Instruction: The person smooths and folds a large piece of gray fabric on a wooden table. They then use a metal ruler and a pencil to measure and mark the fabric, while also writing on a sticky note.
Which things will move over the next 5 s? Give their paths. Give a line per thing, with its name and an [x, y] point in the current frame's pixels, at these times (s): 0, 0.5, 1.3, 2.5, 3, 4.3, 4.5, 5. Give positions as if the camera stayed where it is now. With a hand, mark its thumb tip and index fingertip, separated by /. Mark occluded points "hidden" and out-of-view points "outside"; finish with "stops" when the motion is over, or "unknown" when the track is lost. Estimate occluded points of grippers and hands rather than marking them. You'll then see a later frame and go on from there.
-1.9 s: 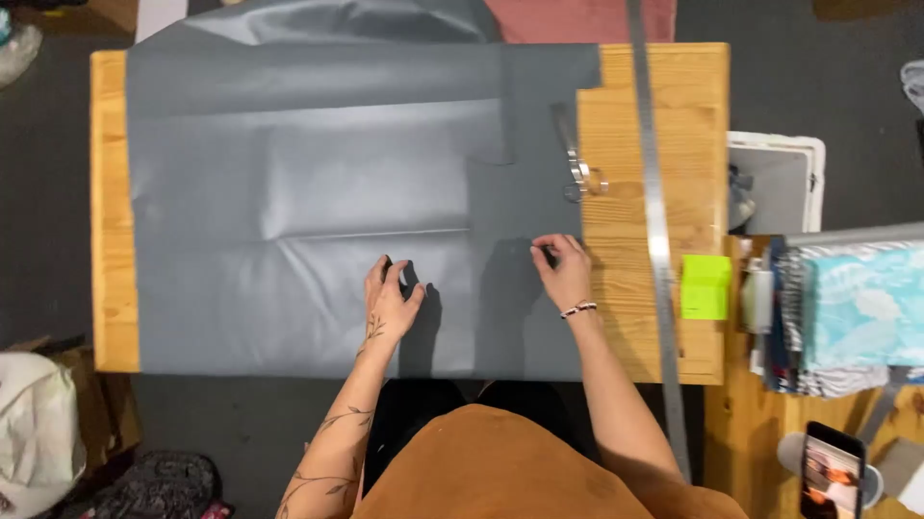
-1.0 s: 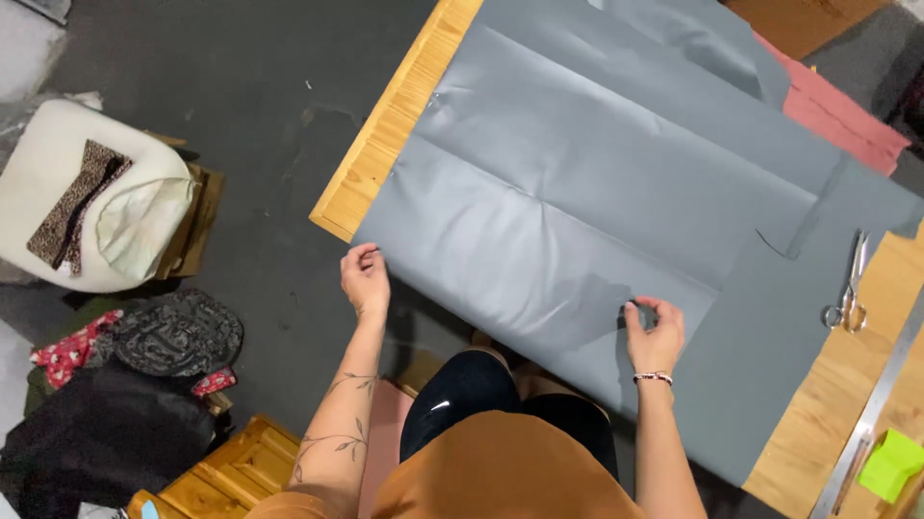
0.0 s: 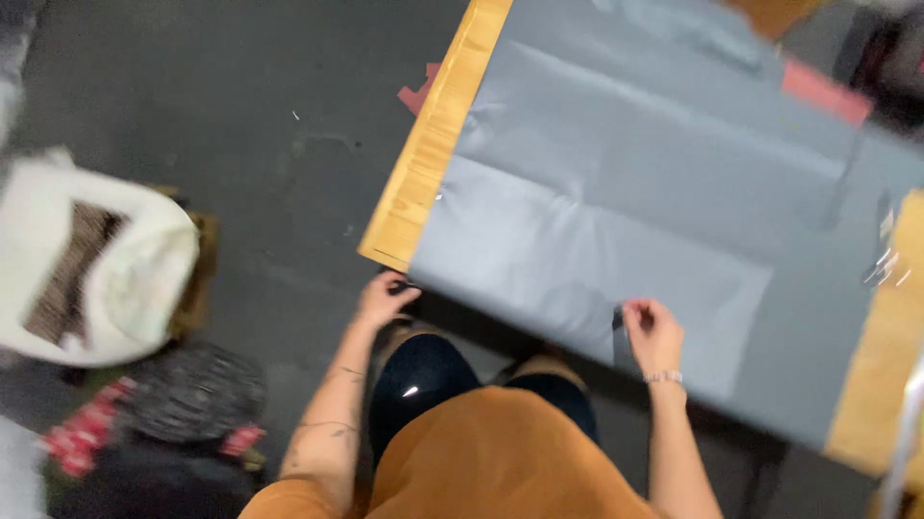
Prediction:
large gray fabric sheet: [650, 202] [621, 238] [625, 224] [646, 233] [637, 224] [636, 229] [645, 224] [646, 203]
left hand: [418, 292]/[406, 280] [394, 309]/[394, 297] [396, 303]/[397, 293] [476, 161]/[478, 152] [413, 221]/[414, 202] [449, 147]/[436, 148] [432, 142]/[432, 139] [499, 267]/[496, 269]
right hand: [627, 306]/[631, 314] [393, 306]/[398, 296] [394, 295]/[402, 295] [489, 275]/[488, 280] [475, 236]/[481, 241] [590, 277]/[588, 278] [588, 279]/[590, 278] [582, 283]/[585, 281]

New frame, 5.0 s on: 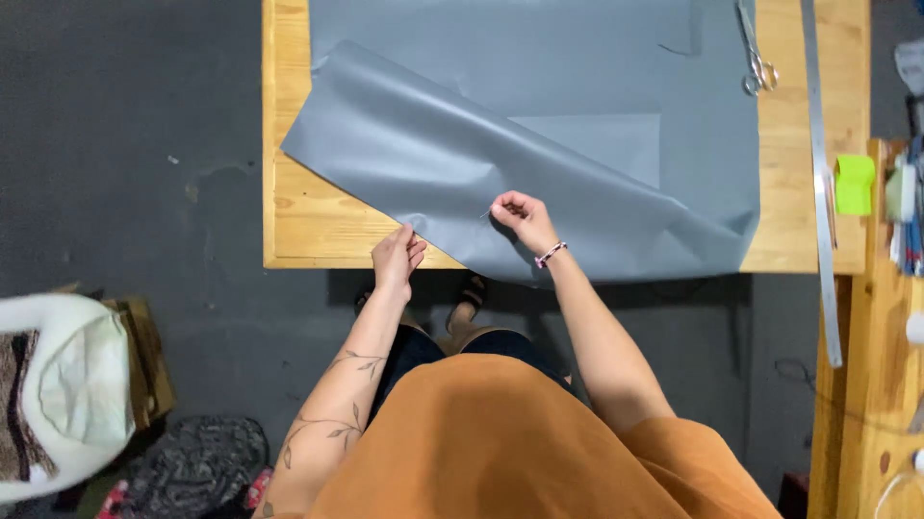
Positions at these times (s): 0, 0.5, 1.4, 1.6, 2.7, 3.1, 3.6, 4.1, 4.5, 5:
large gray fabric sheet: [527, 108] [531, 118] [542, 111] [541, 110] [546, 122] [548, 120] [548, 108] [540, 99] [548, 117] [546, 115]
small bunch of sewing pins: hidden hidden hidden hidden hidden hidden hidden [634, 236] [641, 271] [674, 260]
left hand: [410, 226]/[411, 229] [421, 225]/[412, 230] [439, 193]/[433, 192] [427, 188]/[422, 188] [564, 289]/[555, 293] [562, 291]/[550, 295] [559, 277]/[561, 274] [523, 191]/[520, 159] [533, 265]/[517, 258] [519, 274]/[529, 234]
right hand: [492, 208]/[494, 205] [476, 219]/[476, 217] [445, 202]/[446, 197] [480, 201]/[480, 197] [578, 297]/[581, 293] [574, 300]/[577, 297] [642, 260]/[645, 258] [630, 246]/[633, 241] [643, 285]/[645, 280] [681, 270]/[685, 269]

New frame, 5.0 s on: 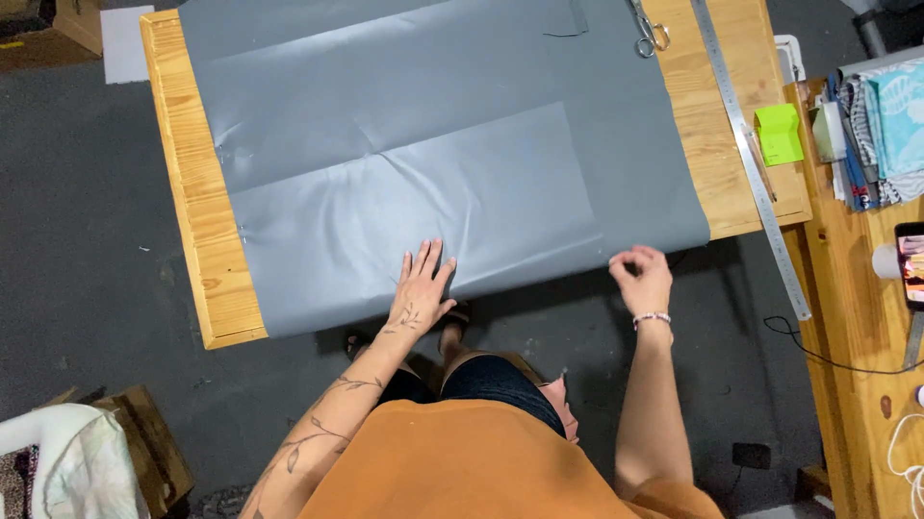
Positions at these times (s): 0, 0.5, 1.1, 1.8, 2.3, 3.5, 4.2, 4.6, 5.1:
large gray fabric sheet: [440, 144] [448, 140] [447, 142] [437, 143] [425, 142] [705, 10] stops
small bunch of sewing pins: [603, 255] [613, 214] [679, 198] [685, 188] [671, 221] [893, 159] [787, 131] [754, 138] [713, 148]
left hand: [452, 302]/[452, 262] [451, 310]/[450, 268] [310, 292]/[288, 285] [252, 301]/[245, 304] [232, 314]/[225, 324] [586, 228]/[580, 219] [606, 221]/[599, 217] [535, 252]/[534, 251] [416, 328]/[411, 324]
right hand: [613, 265]/[616, 262] [622, 221]/[624, 222] [681, 204]/[689, 206] [683, 195]/[681, 198] [671, 232]/[670, 235] [820, 187]/[814, 188] [730, 163]/[732, 162] [711, 171]/[719, 173] [571, 244]/[574, 248]

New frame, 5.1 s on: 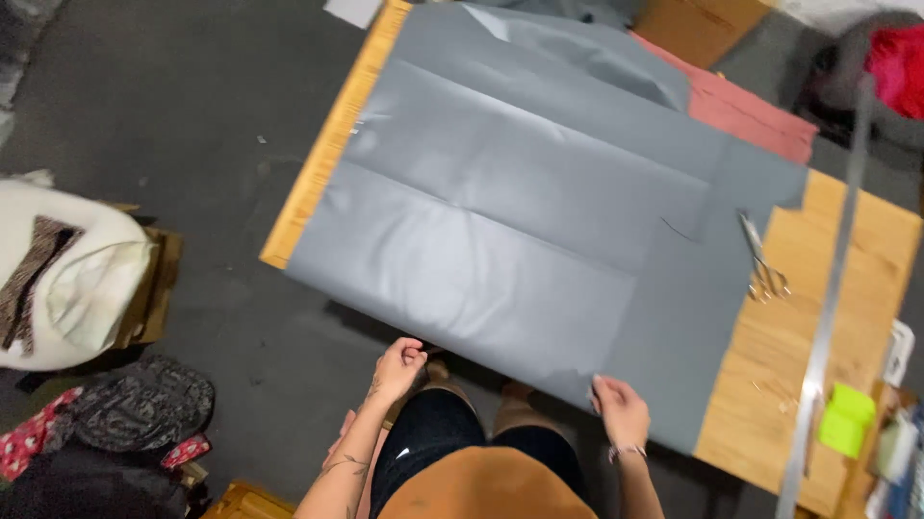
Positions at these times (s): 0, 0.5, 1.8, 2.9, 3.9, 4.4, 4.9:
large gray fabric sheet: [534, 223] [527, 225] [510, 241] [538, 218] [531, 219] [537, 226] [531, 216]
left hand: [423, 355]/[421, 348] [304, 287]/[289, 273] [299, 274]/[283, 256] [347, 190]/[332, 192] [313, 247]/[304, 252] [314, 254]/[299, 252] [320, 230]/[311, 229]
right hand: [597, 380]/[597, 384] [576, 418]/[587, 411] [642, 351]/[636, 343] [638, 321]/[639, 327] [610, 350]/[616, 361] [600, 359]/[611, 366] [592, 332]/[631, 327]

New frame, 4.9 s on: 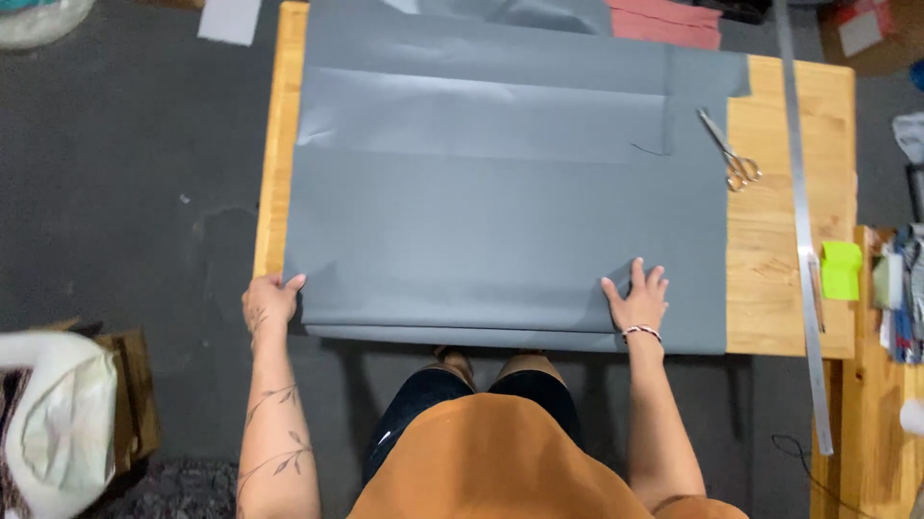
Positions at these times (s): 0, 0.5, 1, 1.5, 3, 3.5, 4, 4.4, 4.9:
large gray fabric sheet: [505, 187] [500, 184] [457, 148] stops
left hand: [301, 278]/[290, 280] [300, 248]/[291, 251] [357, 246]/[317, 233] [570, 272]/[541, 231] [669, 315]/[657, 318] [650, 311]/[639, 312] [683, 318]/[670, 321] [671, 321]/[658, 322] [659, 324]/[648, 325]
right hand: [605, 279]/[638, 260] [607, 254]/[641, 236] [636, 255]/[653, 245] [637, 267]/[640, 261] [852, 305]/[830, 314] outside outside outside outside

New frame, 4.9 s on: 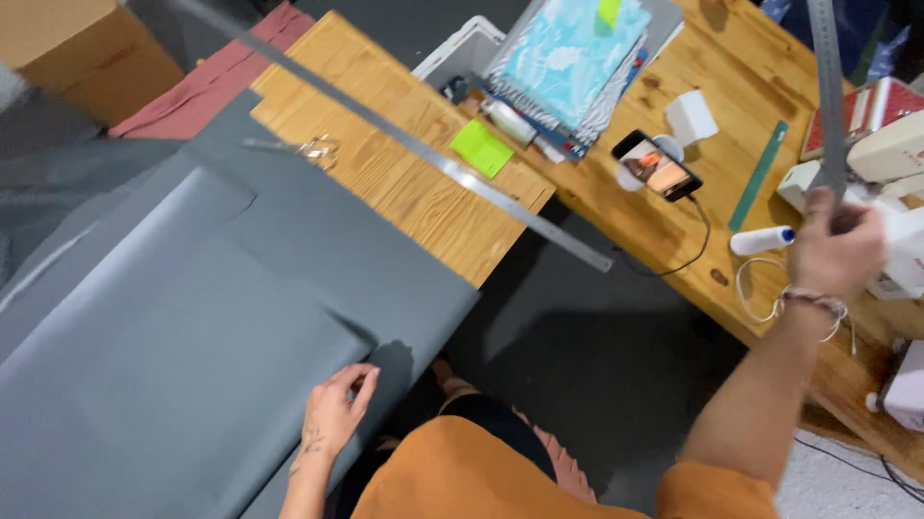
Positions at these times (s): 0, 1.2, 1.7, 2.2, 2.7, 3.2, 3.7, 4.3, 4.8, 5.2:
shorter metal ruler: [829, 94] [346, 431] [441, 387] [558, 313] [587, 286] [599, 274] [483, 276] [422, 281] [358, 259] [349, 242]
left hand: [372, 374]/[373, 377] outside [273, 511]/[280, 503] [352, 428]/[357, 422] [425, 354]/[425, 354] [445, 344]/[446, 343] [420, 359]/[423, 356] [409, 380]/[411, 379] [432, 376]/[435, 376] [453, 324]/[454, 325]
right hand: [816, 183]/[827, 213] [356, 440]/[353, 431] [448, 394]/[460, 362] [558, 323]/[565, 300] [583, 303]/[587, 279] [594, 289]/[598, 266] [499, 298]/[493, 278] [444, 298]/[436, 278] [387, 269]/[377, 256] [507, 195]/[504, 189]

